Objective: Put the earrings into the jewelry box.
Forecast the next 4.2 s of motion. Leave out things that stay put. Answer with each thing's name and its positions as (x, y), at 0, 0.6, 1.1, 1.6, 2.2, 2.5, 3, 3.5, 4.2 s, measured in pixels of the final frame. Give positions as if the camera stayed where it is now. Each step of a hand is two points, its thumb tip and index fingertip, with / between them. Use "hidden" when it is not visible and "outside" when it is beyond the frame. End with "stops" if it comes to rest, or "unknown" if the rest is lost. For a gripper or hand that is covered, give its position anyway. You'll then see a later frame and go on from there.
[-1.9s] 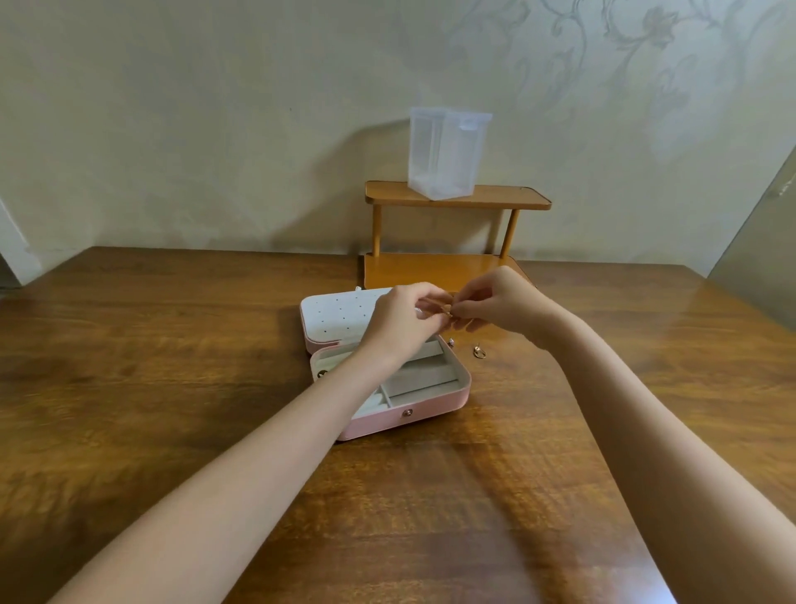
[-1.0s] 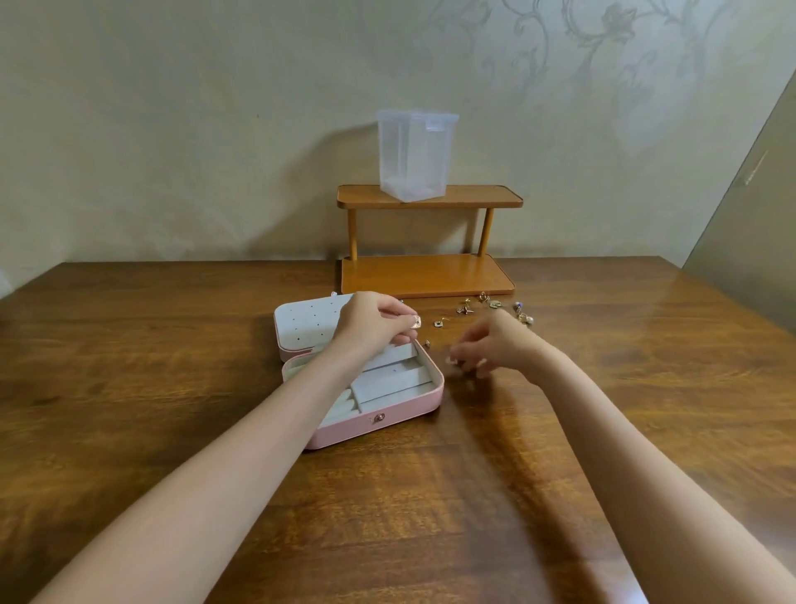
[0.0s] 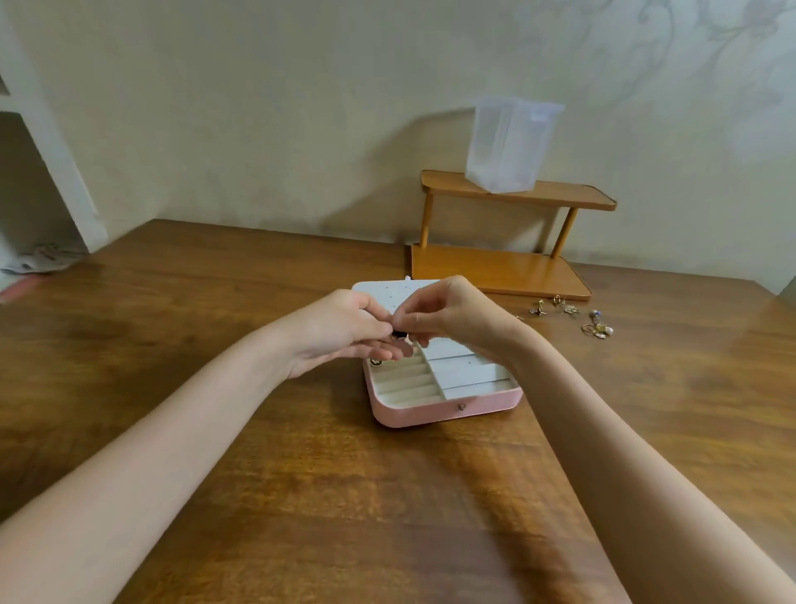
black square earring: (399, 334) (386, 360) (376, 380) (393, 360) stops
gold rectangular earring: (512, 321) (512, 321) (512, 321) (512, 321) (510, 323) (488, 301) (460, 321) (441, 351) (423, 394)
left hand: (394, 330)/(401, 329) (382, 353)/(382, 353) (382, 351)/(379, 350) (403, 310)/(405, 313) (442, 323)/(457, 321) (471, 300)/(475, 294) (453, 321)/(458, 317) (436, 352)/(434, 346) (409, 395)/(416, 394)
right hand: (395, 324)/(392, 328) (389, 352)/(383, 355) (372, 365)/(374, 363) (488, 288)/(478, 294) (518, 318)/(506, 315) (492, 303)/(484, 305) (458, 320)/(452, 316) (440, 351)/(431, 348) (417, 380)/(406, 385)

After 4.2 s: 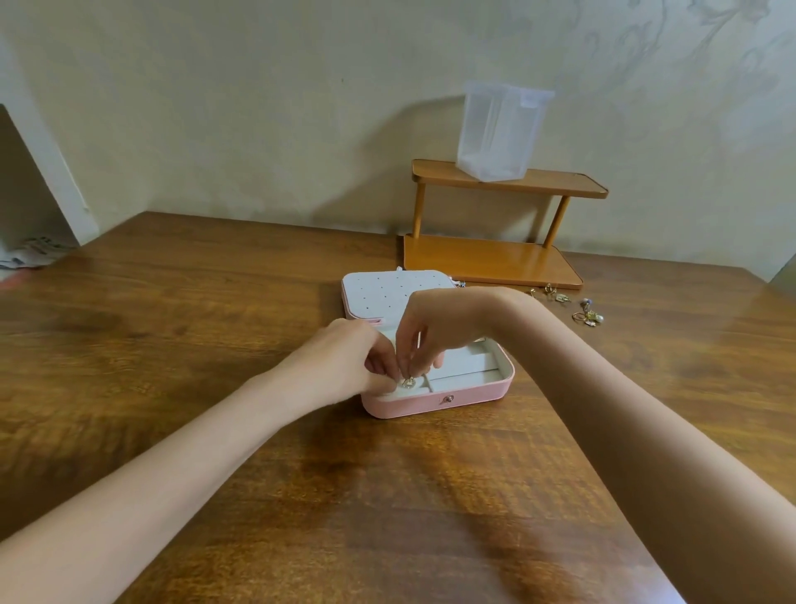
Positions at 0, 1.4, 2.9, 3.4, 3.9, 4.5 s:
pink jewelry box: (423, 346) (423, 346) (423, 346) (423, 346) (423, 346) (434, 330)
gold rectangular earring: (408, 381) (431, 371) stops
triangular earring: hidden hidden hidden (467, 334) (487, 309) (420, 347)
silver earring: hidden hidden (505, 309) (524, 316) (555, 327) (555, 327)
left hand: (398, 384)/(405, 382) (403, 336)/(390, 337) (403, 322)/(402, 325) (379, 308)/(380, 313) (354, 317)/(350, 309) (388, 317)/(391, 308)
right hand: (406, 368)/(396, 374) (405, 354)/(398, 359) (507, 291)/(482, 306) (467, 330)/(459, 330) (484, 305)/(476, 295) (421, 338)/(411, 333)

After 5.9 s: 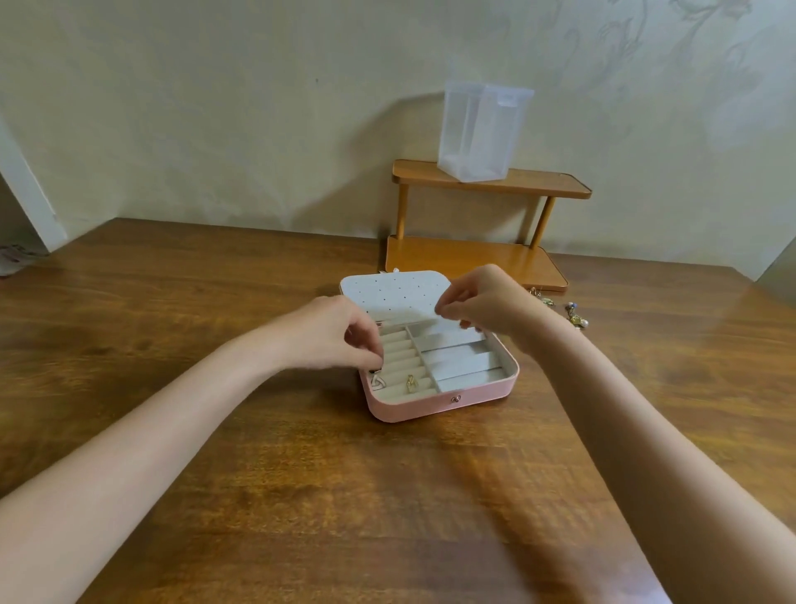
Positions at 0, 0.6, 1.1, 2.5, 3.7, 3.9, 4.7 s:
black square earring: hidden hidden hidden (525, 351) (522, 329) (522, 320) (402, 352)
left hand: (386, 362)/(390, 361) (382, 375)/(388, 373) (381, 373)/(389, 373) (464, 324)/(474, 325) (502, 318)/(510, 312) (515, 323)/(521, 321) (384, 351)/(386, 349)
right hand: (440, 308)/(433, 312) (493, 323)/(468, 314) (527, 323)/(517, 321) (526, 341)/(522, 340) (526, 324)/(519, 312) (525, 309)/(516, 301) (403, 345)/(400, 350)

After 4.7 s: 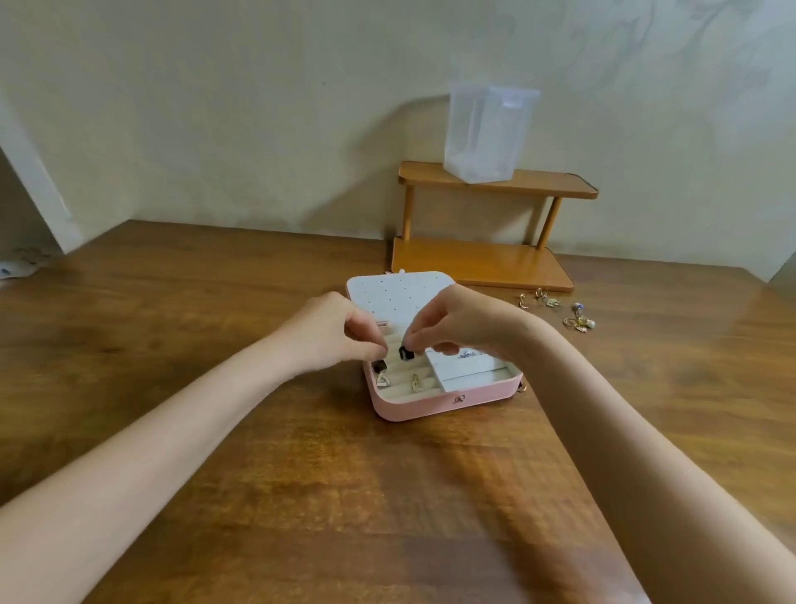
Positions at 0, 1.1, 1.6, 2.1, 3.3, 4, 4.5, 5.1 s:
black square earring: (407, 352) (394, 366) stops
pearl and gold earring: hidden hidden hidden hidden (507, 343) (505, 305) (484, 345) (478, 348)
small sparkly stud earring: hidden hidden hidden hidden hidden (528, 348) (518, 347) (510, 316)
left hand: (389, 351)/(391, 349) (382, 361)/(388, 358) (412, 329)/(415, 330) (466, 344)/(473, 353) (472, 332)/(479, 332) (509, 315)/(510, 306) (492, 327)/(492, 328) (507, 310)/(507, 308)
right hand: (408, 345)/(405, 351) (393, 354)/(389, 355) (471, 304)/(468, 308) (530, 383)/(530, 378) (511, 340)/(490, 337) (511, 305)/(507, 304) (524, 340)/(513, 339) (514, 313)/(508, 320)

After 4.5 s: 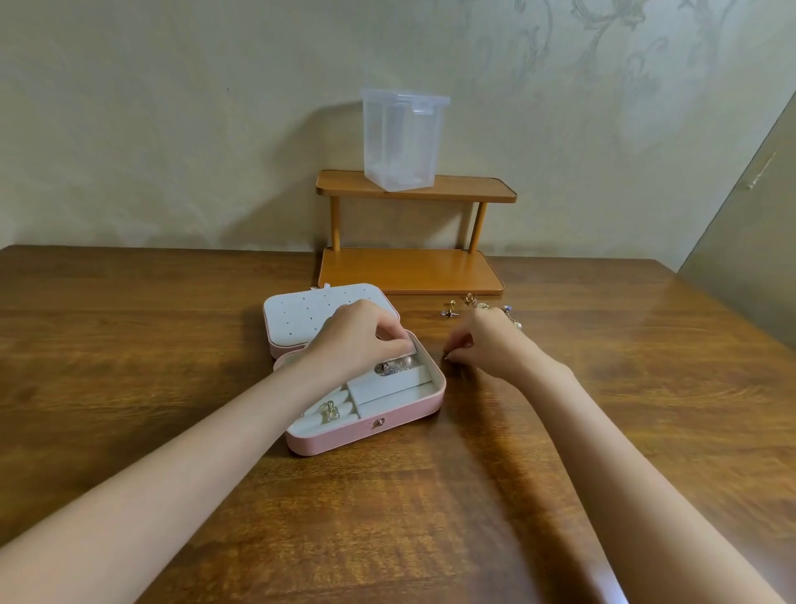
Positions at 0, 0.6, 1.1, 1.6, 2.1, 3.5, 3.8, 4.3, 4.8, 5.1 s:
small sparkly stud earring: (445, 357) (426, 330) (343, 320) (288, 336) (283, 339) (309, 428) (307, 429) (314, 425) (304, 430) (304, 430)
left hand: (413, 341)/(414, 342) (423, 324)/(424, 322) (344, 319)/(346, 310) (287, 341)/(293, 331) (282, 337)/(288, 331) (289, 399)/(297, 364) (291, 398)/(299, 364) (290, 392)/(300, 358) (359, 373)/(376, 358) (394, 372)/(410, 360)
right hand: (451, 349)/(442, 349) (432, 326)/(426, 333) (345, 320)/(343, 321) (298, 341)/(291, 345) (292, 334)/(286, 345) (302, 424)/(314, 415) (297, 422)/(312, 411) (304, 414)/(314, 404) (453, 358)/(461, 356) (503, 394)/(497, 390)

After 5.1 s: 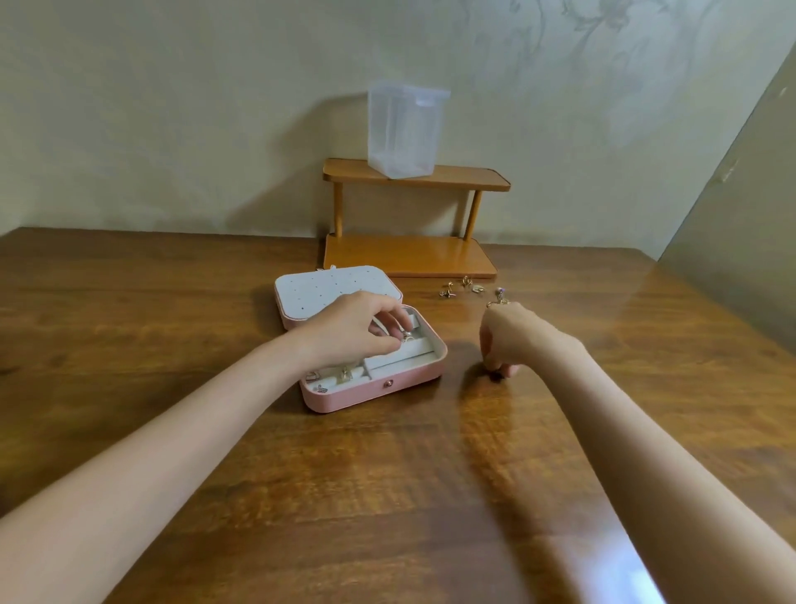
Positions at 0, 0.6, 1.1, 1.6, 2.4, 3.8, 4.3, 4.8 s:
small red and gold earring: (495, 372) (364, 305) (317, 297) (314, 322) (326, 331) stops
small silver drop earring: (448, 290) (448, 290) (448, 290) (448, 290) hidden (357, 279) (338, 331) (329, 354)
left hand: (402, 338)/(416, 328) (361, 302)/(367, 300) (319, 300)/(327, 304) (308, 330)/(315, 326) (322, 307)/(330, 314) (354, 276)/(358, 274) (333, 336)/(335, 336) (326, 350)/(328, 353)
right hand: (498, 362)/(492, 359) (361, 309)/(371, 299) (320, 303)/(316, 294) (321, 326)/(318, 320) (395, 266)/(387, 269) (358, 278)/(352, 273) (352, 310)/(337, 329) (328, 352)/(328, 357)

